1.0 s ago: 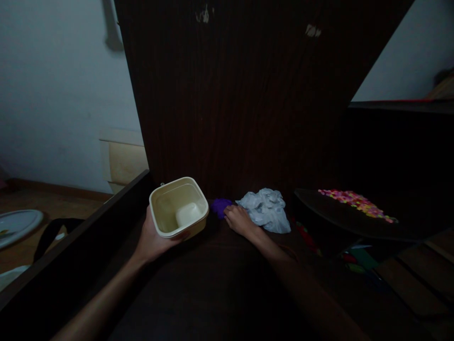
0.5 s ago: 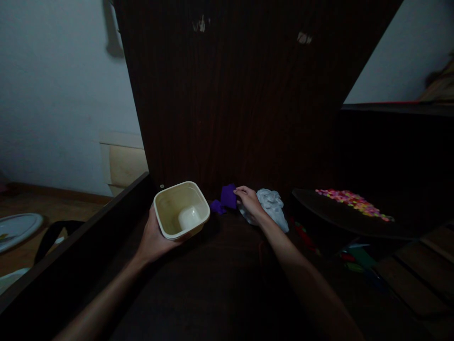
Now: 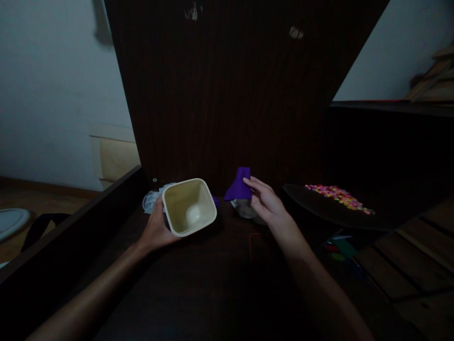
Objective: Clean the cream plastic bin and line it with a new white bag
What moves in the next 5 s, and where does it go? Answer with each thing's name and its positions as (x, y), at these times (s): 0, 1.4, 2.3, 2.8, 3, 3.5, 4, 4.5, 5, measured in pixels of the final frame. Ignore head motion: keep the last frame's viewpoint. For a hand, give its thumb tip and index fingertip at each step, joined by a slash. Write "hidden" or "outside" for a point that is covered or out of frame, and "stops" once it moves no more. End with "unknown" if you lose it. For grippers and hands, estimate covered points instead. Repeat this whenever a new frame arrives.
cream plastic bin: (189, 207) (206, 225) stops
purple cloth: (240, 186) hidden (211, 246) (214, 243) (211, 237) (210, 242) (208, 247) (207, 253) hidden
left hand: (189, 229)/(174, 192) (201, 248)/(193, 213) (200, 242)/(194, 208) (200, 243)/(195, 208) (201, 246)/(196, 209) (202, 248)/(197, 214) (201, 245)/(197, 214) (201, 245)/(196, 213) (202, 249)/(197, 215)

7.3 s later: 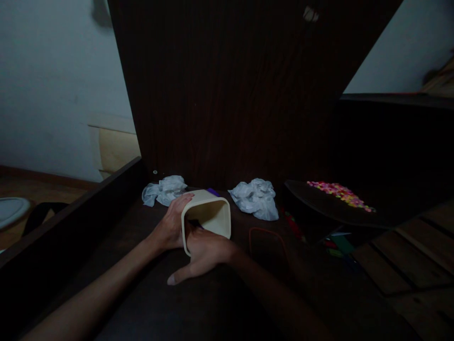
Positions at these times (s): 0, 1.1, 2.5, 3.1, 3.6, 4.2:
purple cloth: hidden hidden hidden hidden (193, 241) (206, 240)
right hand: (166, 293)/(173, 229) (186, 287)/(194, 255) unknown

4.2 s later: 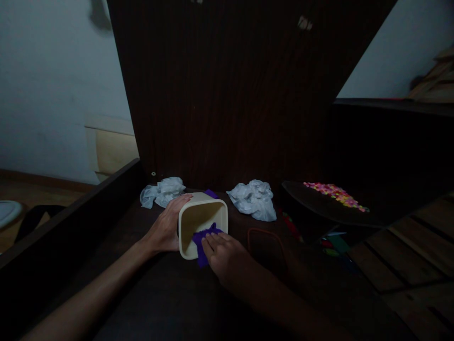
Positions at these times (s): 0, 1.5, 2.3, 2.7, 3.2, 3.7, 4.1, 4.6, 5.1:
cream plastic bin: (202, 223) (174, 207) (187, 211) (199, 215) (203, 215) (206, 217) (208, 233) (206, 239) (208, 228)
purple cloth: (205, 242) (221, 202) (215, 195) hidden hidden hidden hidden hidden hidden
white plastic bag: (253, 200) (253, 200) (253, 200) (251, 197) (259, 189) (267, 136) hidden (192, 206) (189, 191)
left hand: (194, 238)/(192, 201) (170, 218)/(181, 197) (191, 232)/(189, 202) (201, 236)/(192, 203) (204, 236)/(193, 200) (207, 234)/(196, 197) (207, 239)/(201, 203) (207, 241)/(197, 197) (207, 242)/(196, 196)
right hand: (207, 255)/(201, 242) (221, 188)/(219, 192) (245, 187)/(241, 184) (250, 201)/(254, 194) (263, 178)/(261, 179) (271, 131)/(276, 129) (217, 171)/(223, 173) (209, 212)/(206, 208) (216, 195)/(210, 195)

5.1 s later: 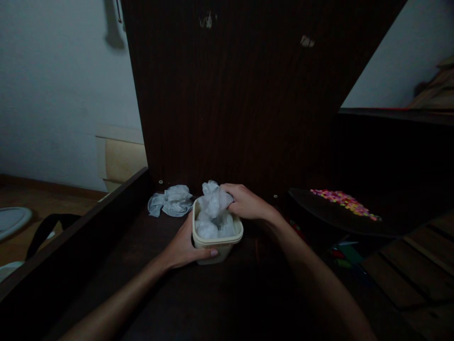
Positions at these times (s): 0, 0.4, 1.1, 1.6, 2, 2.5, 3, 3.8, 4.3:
white plastic bag: (214, 212) hidden (268, 193) (247, 188) (240, 192) (240, 194) (234, 198) stops
left hand: (216, 252)/(204, 204) (218, 255)/(206, 203) (225, 206)/(228, 192) (224, 200)/(223, 195) (227, 199)/(223, 194) (222, 199)/(222, 193) (218, 195)/(221, 194) (218, 198)/(224, 199) (221, 201)/(218, 205)
right hand: (224, 204)/(218, 204) (233, 176)/(233, 183) (239, 178)/(238, 176) (231, 193)/(232, 190) (224, 197)/(223, 198) (225, 201)/(227, 199) (227, 203)/(223, 200) (229, 211)/(231, 209) (230, 203)/(231, 203)

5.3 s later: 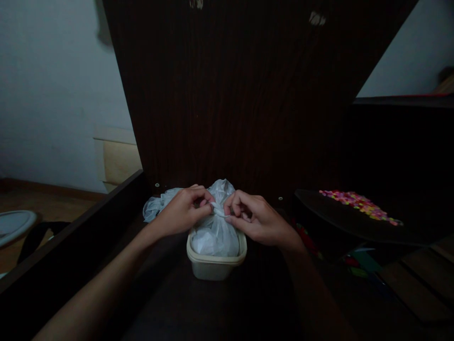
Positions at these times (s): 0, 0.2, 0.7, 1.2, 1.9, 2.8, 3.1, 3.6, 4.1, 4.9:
white plastic bag: (217, 223) (217, 224) (215, 229) (217, 233) (217, 232) (216, 231) (215, 231) (216, 231) (218, 230) (237, 206)
left hand: (211, 207)/(213, 211) (212, 207)/(211, 213) (215, 205)/(214, 212) (216, 206)/(214, 213) (217, 205)/(211, 213) (216, 199)/(211, 206) (217, 197)/(211, 204) (217, 201)/(217, 201) (218, 201)/(219, 201) (219, 225)/(222, 196)
right hand: (229, 220)/(237, 219) (230, 219)/(228, 214) (226, 226)/(233, 220) (229, 224)/(230, 219) (226, 216)/(231, 218) (238, 213)/(245, 221) (224, 217)/(232, 217) (237, 222)/(246, 226) (257, 231)/(259, 230) (263, 175)/(256, 173)

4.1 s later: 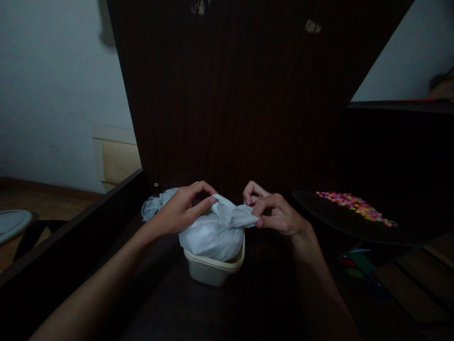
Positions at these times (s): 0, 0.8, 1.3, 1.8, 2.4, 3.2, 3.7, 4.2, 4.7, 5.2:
white plastic bag: (216, 227) (235, 204) (249, 183) (230, 188) (217, 195) (217, 194) (221, 195) (223, 198) (228, 192) (237, 209)
left hand: (216, 199)/(218, 199) (217, 222)/(221, 194) (216, 247)/(214, 238) (235, 207)/(231, 190) (232, 175)/(218, 178) (232, 180)/(214, 167) (201, 182)/(197, 139) (218, 180)/(215, 176) (239, 101)/(232, 109) (231, 205)/(232, 189)
right hand: (255, 228)/(256, 227) (261, 174)/(254, 172) (256, 154)/(252, 155) (228, 162)/(226, 162) (224, 193)/(227, 189) (219, 203)/(217, 175) (248, 180)/(248, 163) (245, 178)/(243, 169) (252, 156)/(250, 126) (286, 155)/(286, 139)

